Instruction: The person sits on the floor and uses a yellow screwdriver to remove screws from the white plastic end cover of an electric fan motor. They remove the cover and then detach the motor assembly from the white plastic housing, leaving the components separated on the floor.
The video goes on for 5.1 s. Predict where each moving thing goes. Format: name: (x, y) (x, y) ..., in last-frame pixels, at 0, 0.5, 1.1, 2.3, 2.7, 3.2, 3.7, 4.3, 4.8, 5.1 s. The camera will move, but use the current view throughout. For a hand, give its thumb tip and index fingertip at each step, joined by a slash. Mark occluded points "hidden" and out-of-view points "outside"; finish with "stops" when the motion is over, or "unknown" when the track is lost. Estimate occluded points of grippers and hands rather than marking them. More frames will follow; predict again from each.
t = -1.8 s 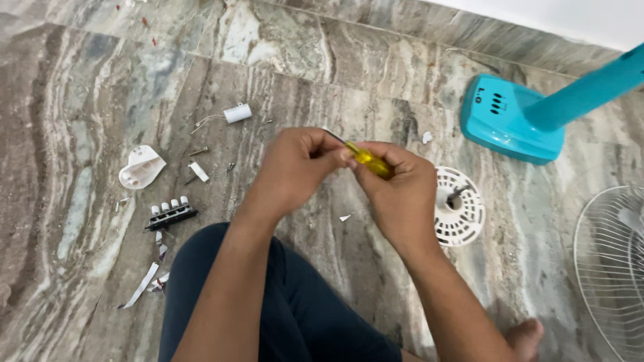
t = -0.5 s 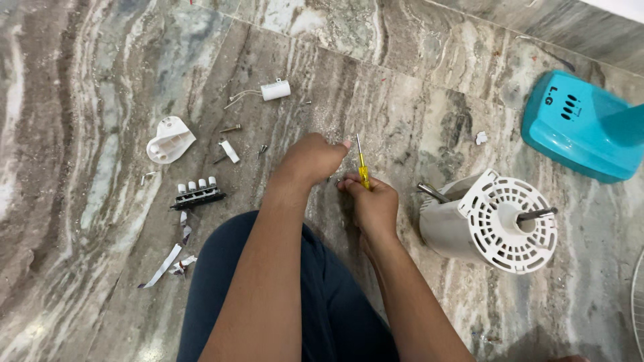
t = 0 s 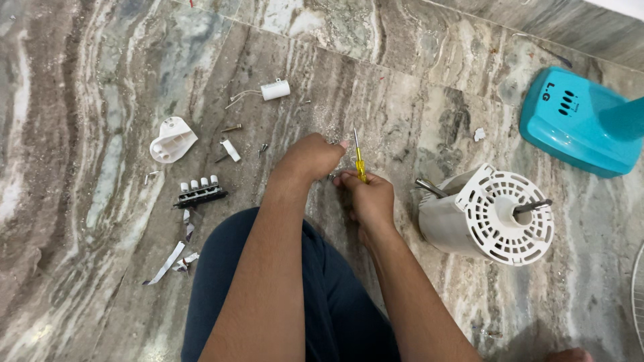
yellow screwdriver: (360, 166) (361, 165) (365, 164) (362, 164) (365, 176) (361, 173) (365, 175) (368, 177) (371, 168) (370, 168)
left hand: (344, 145)/(321, 152) (344, 148)/(320, 153) (348, 148)/(326, 167) (347, 146)/(332, 171) (344, 143)/(321, 154) (343, 143)/(323, 158) (345, 144)/(321, 153) (341, 142)/(321, 152) (343, 144)/(330, 167) (346, 144)/(333, 169)

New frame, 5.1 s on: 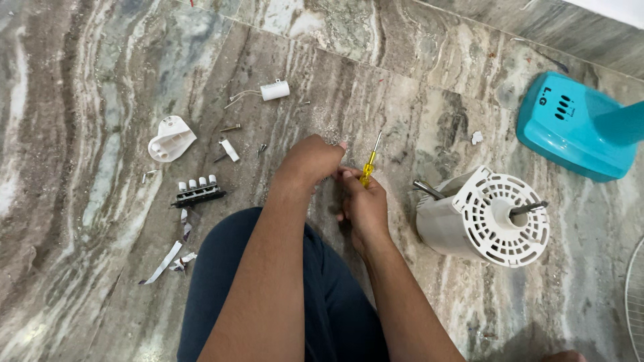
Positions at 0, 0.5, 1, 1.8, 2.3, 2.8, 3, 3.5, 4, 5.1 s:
yellow screwdriver: (368, 169) (389, 166) (636, 253) outside outside (638, 285) outside outside (595, 277) outside
white slotted motor end cover: (504, 218) (504, 218) (488, 218) (478, 213) (470, 218) (467, 220) (469, 227) (470, 218) (470, 209) (478, 212)
white plastic housing with fan motor: (445, 220) (445, 220) (447, 243) (448, 240) (441, 255) (454, 252) (457, 257) (456, 250) (454, 244) (460, 239)
left hand: (345, 145)/(332, 170) (354, 138)/(329, 138) (487, 229)/(492, 178) (514, 310)/(487, 223) (505, 303)/(497, 238) (527, 293)/(497, 215) (530, 300)/(508, 213) (537, 290)/(501, 204) (534, 288)/(506, 204) (533, 291)/(508, 209)
right hand: (349, 174)/(339, 173) (365, 173)/(354, 171) (607, 274)/(580, 257) outside (641, 285)/(628, 268) (616, 285)/(627, 278) (621, 315)/(635, 306) (631, 313)/(633, 305) (595, 290)/(596, 271) outside

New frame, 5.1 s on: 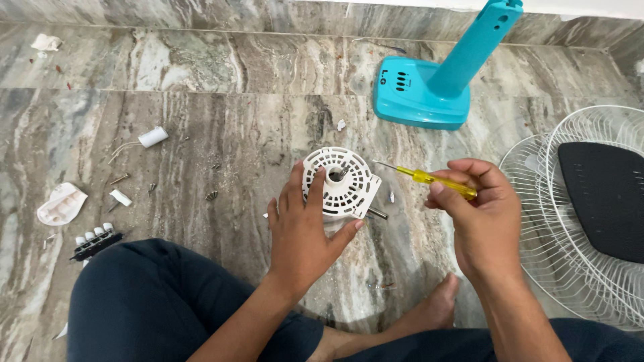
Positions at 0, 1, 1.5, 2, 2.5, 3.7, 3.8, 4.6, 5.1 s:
yellow screwdriver: (431, 180) (384, 215) (404, 218) (384, 224) (405, 213) (409, 210) (408, 210) (427, 188) (407, 191)
white slotted motor end cover: (338, 182) (336, 180) (334, 180) (336, 181) (335, 181) (331, 182) (332, 182) (342, 186) (352, 197)
left hand: (358, 224)/(318, 169) (359, 223)/(316, 169) (357, 222)/(314, 171) (351, 220)/(317, 173) (353, 218)/(315, 171) (350, 218)/(312, 176) (351, 217)/(314, 175) (352, 222)/(311, 163) (338, 230)/(329, 163)
right hand: (439, 184)/(449, 165) (379, 217)/(388, 195) (403, 220)/(402, 207) (391, 236)/(392, 232) (409, 222)/(405, 208) (416, 215)/(411, 207) (413, 213)/(410, 207) (418, 194)/(424, 180) (406, 195)/(411, 184)

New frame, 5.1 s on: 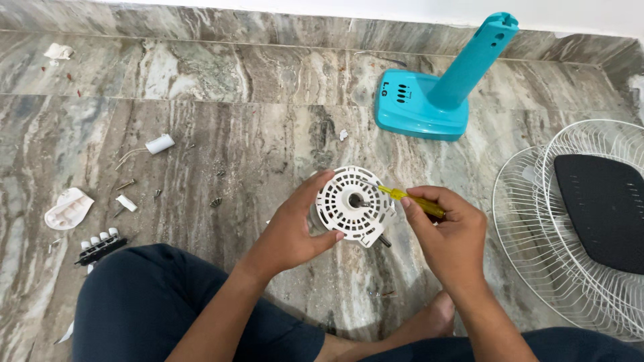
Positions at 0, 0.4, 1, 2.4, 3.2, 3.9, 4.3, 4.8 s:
yellow screwdriver: (408, 198) (401, 191) (406, 194) (393, 205) (383, 206) (398, 198) (404, 179) (426, 187)
white slotted motor end cover: (354, 204) (361, 209) (353, 211) (357, 220) (362, 224) (357, 231) (363, 227) (367, 218)
white plastic housing with fan motor: (347, 221) (356, 222) (352, 227) (353, 239) (358, 243) (351, 245) (358, 242) (362, 237)
left hand: (341, 236)/(333, 171) (346, 232)/(346, 180) (334, 226)/(340, 179) (338, 208)/(346, 177) (348, 215)/(356, 185) (340, 212)/(357, 188) (348, 210)/(357, 186) (347, 210)/(336, 200)
right hand: (407, 202)/(411, 192) (403, 196)/(409, 190) (408, 195)/(406, 192) (392, 208)/(394, 199) (377, 210)/(383, 204) (405, 202)/(400, 197) (410, 188)/(401, 187) (387, 209)/(410, 204)

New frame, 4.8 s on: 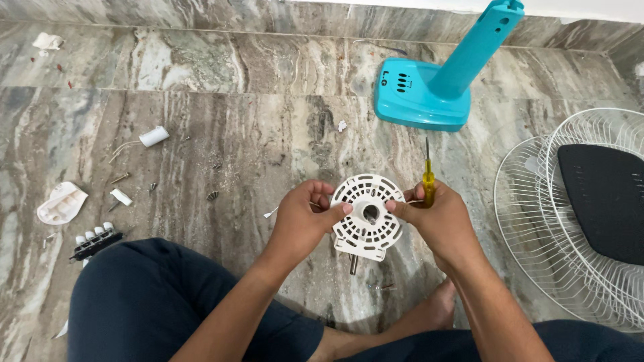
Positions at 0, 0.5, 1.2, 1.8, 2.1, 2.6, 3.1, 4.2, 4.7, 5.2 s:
yellow screwdriver: (429, 181) (419, 178) (423, 176) (408, 179) (403, 180) (405, 174) (403, 177) (395, 173) (398, 173) (416, 175)
white slotted motor end cover: (367, 213) (359, 209) (341, 191) (343, 203) (348, 204) (353, 199) (351, 197) (363, 210) (362, 208) (351, 187)
white plastic housing with fan motor: (362, 233) (355, 231) (337, 226) (343, 216) (348, 216) (355, 212) (355, 211) (370, 211) (375, 197) (351, 212)
left hand: (347, 205)/(335, 194) (343, 199)/(329, 191) (323, 191)/(303, 188) (338, 215)/(318, 172) (353, 219)/(326, 173) (363, 213)/(324, 182) (363, 206)/(326, 166) (376, 224)/(347, 174) (376, 222)/(345, 175) (360, 200)/(324, 168)
right hand: (388, 204)/(411, 199) (377, 201)/(403, 195) (383, 190)/(402, 186) (369, 201)/(391, 194) (369, 202)/(393, 200) (374, 205)/(394, 188) (372, 203)/(387, 188) (378, 201)/(399, 191) (378, 197)/(404, 191) (385, 202)/(396, 187)

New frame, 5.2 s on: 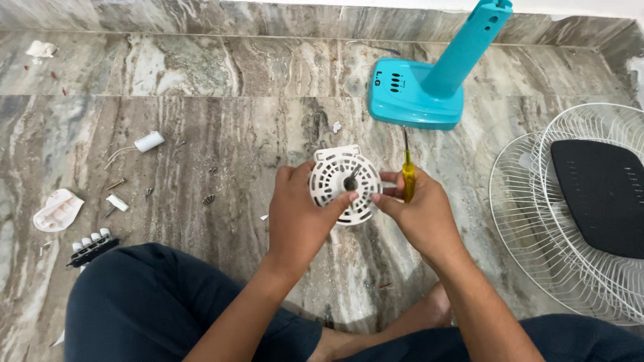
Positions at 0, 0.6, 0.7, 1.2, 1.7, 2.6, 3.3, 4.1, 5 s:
yellow screwdriver: (409, 173) (412, 175) (415, 175) (418, 168) (392, 174) (401, 175) (393, 179) (397, 181) (414, 178)
white slotted motor end cover: (345, 186) (348, 189) (349, 190) (356, 185) (361, 185) (360, 181) (344, 174) (356, 209) (291, 154)
white plastic housing with fan motor: (345, 211) (341, 228) (347, 215) (349, 223) (349, 223) (356, 221) (355, 211) (359, 243) (356, 201)
left hand: (354, 199)/(318, 167) (337, 194)/(324, 184) (338, 196)/(323, 187) (328, 194)/(328, 204) (331, 203)/(331, 202) (346, 211)/(349, 184) (329, 195)/(323, 178) (342, 215)/(332, 212) (295, 167)/(292, 153)
right hand: (379, 201)/(390, 186) (372, 201)/(393, 188) (372, 200)/(397, 189) (382, 190)/(396, 177) (357, 227)/(391, 163) (358, 219)/(391, 181) (353, 222)/(383, 187) (362, 214)/(387, 192) (397, 185)/(405, 190)

